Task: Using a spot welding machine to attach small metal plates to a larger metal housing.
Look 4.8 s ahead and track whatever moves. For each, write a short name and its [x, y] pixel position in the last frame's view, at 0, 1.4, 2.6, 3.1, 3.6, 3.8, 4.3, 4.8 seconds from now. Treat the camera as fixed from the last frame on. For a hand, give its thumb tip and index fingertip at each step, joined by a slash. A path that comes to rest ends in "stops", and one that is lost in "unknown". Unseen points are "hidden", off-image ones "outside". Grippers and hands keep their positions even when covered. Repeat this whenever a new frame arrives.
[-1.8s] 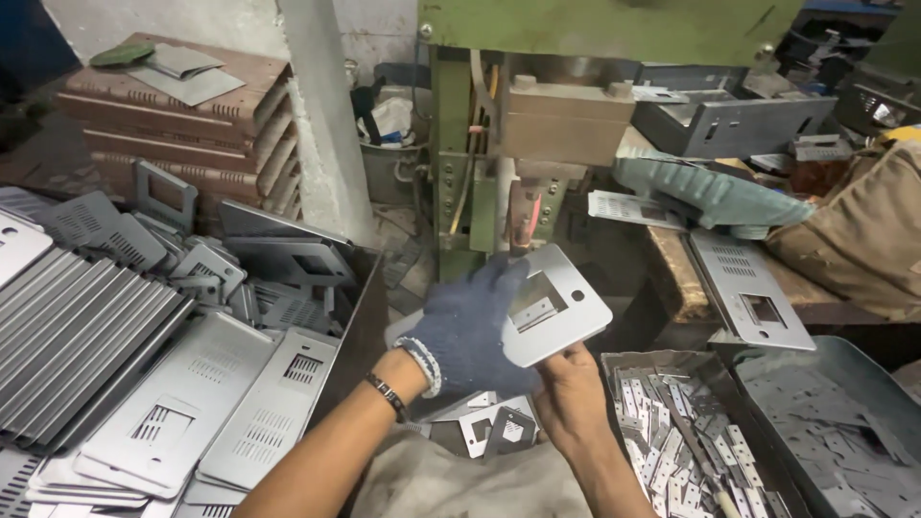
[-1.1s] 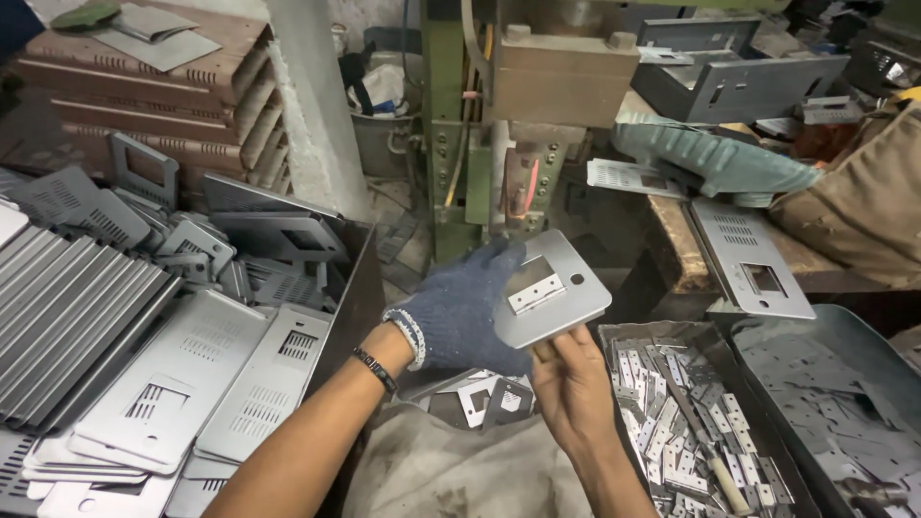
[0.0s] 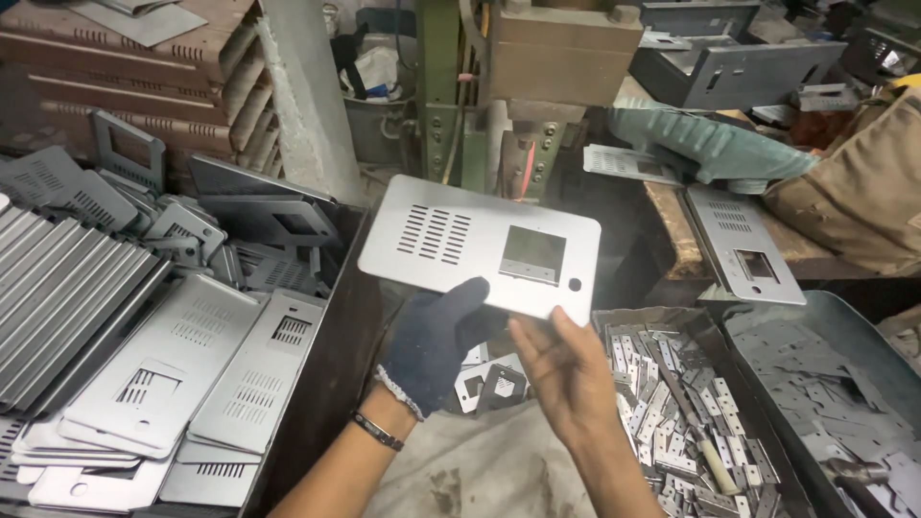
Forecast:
vented metal panel with square window: [479, 248] [469, 242] [476, 158] [474, 156] [471, 159] [469, 155] [486, 163] [486, 162]
small metal hinge with holes: [528, 270] [521, 269] [523, 166] [519, 166] [516, 166] [518, 163] [540, 167] [539, 165]
left hand: [476, 285]/[489, 267] [464, 281]/[474, 263] [471, 165]/[474, 167] [456, 170]/[455, 169] [399, 173]/[405, 171] [399, 171]/[404, 166] [419, 175]/[423, 168] [393, 172]/[402, 171]
right hand: [560, 315]/[554, 290] [571, 300]/[562, 290] [574, 175]/[570, 175] [574, 176]/[570, 175] [571, 180]/[565, 181] [572, 178]/[566, 178] [591, 180]/[587, 182] [596, 181]/[588, 181]

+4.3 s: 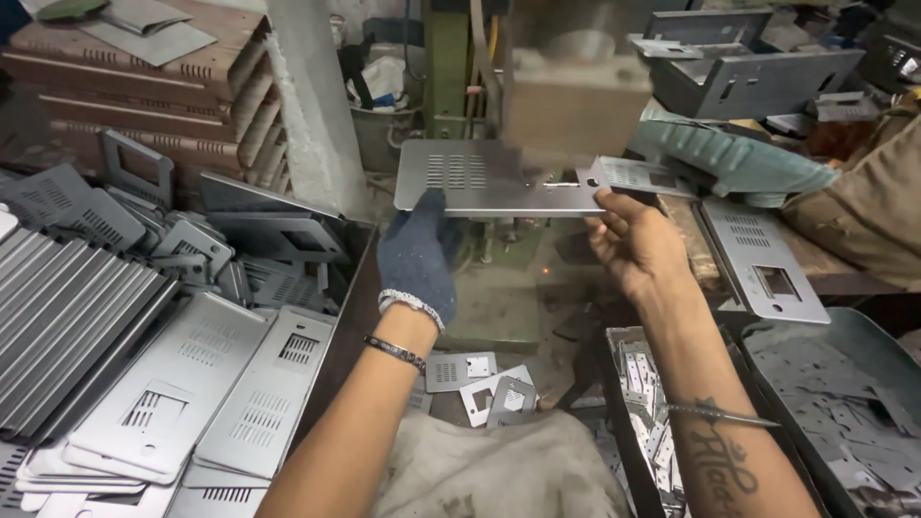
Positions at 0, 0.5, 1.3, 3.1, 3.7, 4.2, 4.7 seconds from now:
vented metal panel with square window: [499, 180] [499, 179] [478, 175] hidden hidden [545, 334] [578, 300]
small metal hinge with holes: [555, 184] [554, 182] hidden hidden hidden hidden [551, 331]
small square metal plate: hidden hidden hidden [912, 393] [753, 352] [611, 323] [578, 345]
left hand: [432, 194]/[436, 187] [405, 190]/[414, 189] [385, 186]/[393, 177] unknown
right hand: [607, 197]/[603, 198] [613, 198]/[605, 197] [584, 203]/[578, 204] outside [776, 368]/[778, 345] [639, 337]/[641, 324] [591, 353]/[602, 333]

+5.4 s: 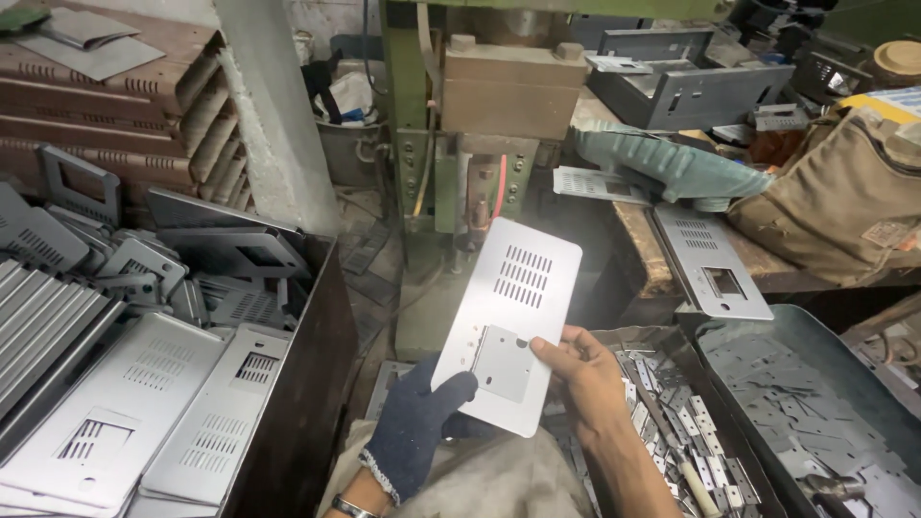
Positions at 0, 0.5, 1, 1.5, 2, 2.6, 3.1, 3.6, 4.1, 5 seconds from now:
vented metal panel with square window: [508, 325] [510, 321] [515, 317] [550, 267] [491, 205] [493, 214] [497, 200] [495, 205] [495, 190] [498, 195]
small metal hinge with holes: [478, 350] [479, 345] [484, 342] [518, 291] [467, 207] [472, 214] [477, 205] [475, 196] [474, 187] [476, 196]
small square metal plate: [505, 363] [507, 357] [511, 355] [546, 307] [499, 216] [502, 215] [508, 209] [502, 208] [504, 192] [512, 192]
left hand: [467, 378]/[477, 368] [469, 373]/[474, 358] [473, 369]/[477, 351] [509, 318]/[512, 302] [467, 228]/[474, 225] [457, 235]/[466, 241] [463, 232]/[473, 233] [457, 219]/[467, 223] [459, 214]/[468, 216] [454, 224]/[465, 223]
right hand: [537, 343]/[544, 330] [540, 339]/[545, 326] [544, 338]/[550, 325] [586, 289]/[588, 277] [525, 194]/[547, 198] [536, 208]/[530, 216] [544, 206]/[539, 209] [541, 197]/[529, 203] [544, 196]/[537, 196] [551, 201]/[548, 205]

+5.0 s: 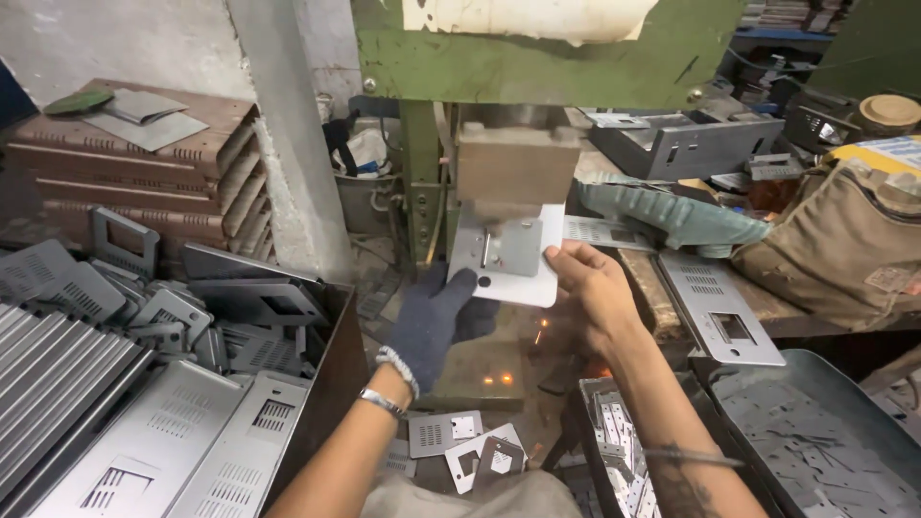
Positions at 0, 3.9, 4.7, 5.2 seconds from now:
vented metal panel with square window: [240, 458] [387, 369] [325, 324] [344, 350]
left hand: [467, 277]/[477, 275] [217, 313]/[246, 297] [336, 369]/[345, 340] [351, 391]/[357, 365]
right hand: [556, 253]/[553, 257] [446, 407]/[449, 407] [646, 478]/[655, 463] outside

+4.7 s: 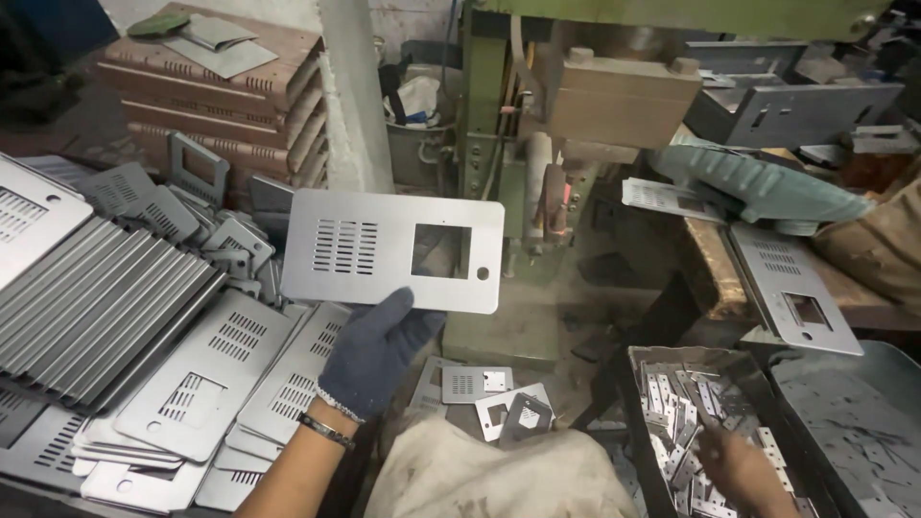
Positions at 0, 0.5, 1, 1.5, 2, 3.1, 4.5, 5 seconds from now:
vented metal panel with square window: [393, 252] [405, 284] [451, 291] [450, 277] [450, 282] [421, 278] [402, 267] [407, 267]
small metal hinge with holes: hidden hidden [716, 407] [501, 303] [484, 312] [456, 301] [439, 278] [444, 279]
left hand: [403, 297]/[412, 270] [410, 323]/[416, 299] [454, 327]/[468, 308] [455, 331]/[473, 323] [453, 331]/[469, 318] [418, 319]/[436, 294] [403, 297]/[416, 274] [405, 297]/[422, 283]
right hand: [687, 447]/[697, 434] outside/[710, 500] [716, 418]/[716, 404] [519, 307]/[522, 295] [502, 326]/[505, 310] [538, 310]/[548, 302] unknown

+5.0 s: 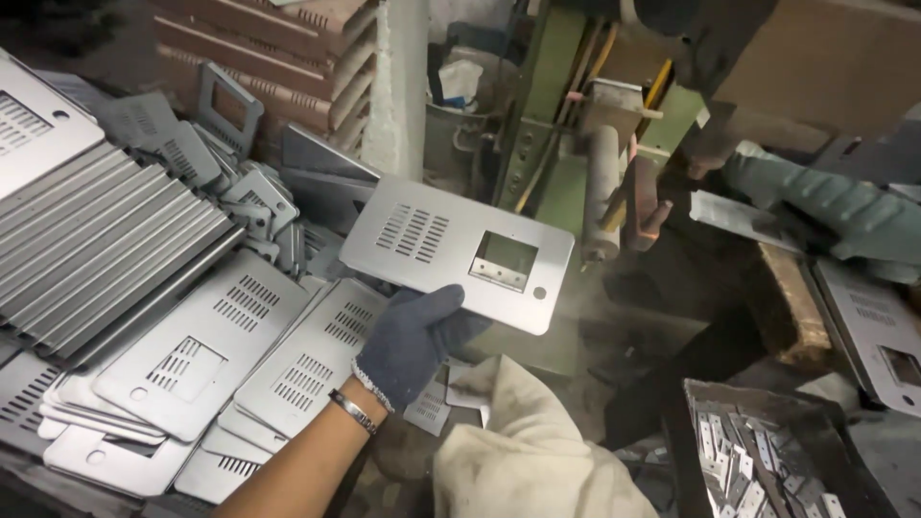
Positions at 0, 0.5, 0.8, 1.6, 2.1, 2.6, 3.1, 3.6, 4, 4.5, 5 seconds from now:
vented metal panel with square window: [458, 255] [461, 256] [469, 257] [487, 243] [574, 202] [605, 162] [608, 164] [609, 167] [620, 165] [625, 167] [628, 170]
small metal hinge with holes: [498, 275] [504, 280] [513, 287] [544, 274] [638, 233] [672, 178] [668, 180] [664, 183] [679, 184] [680, 187] [687, 190]
left hand: [451, 290]/[471, 276] [461, 294]/[474, 261] [466, 301]/[478, 274] [484, 294]/[505, 272] [569, 273]/[577, 240] [612, 165]/[625, 175] [614, 167]/[618, 175] [536, 156]/[554, 161] [553, 149]/[568, 156] [555, 153]/[561, 152] [564, 155]/[570, 148]

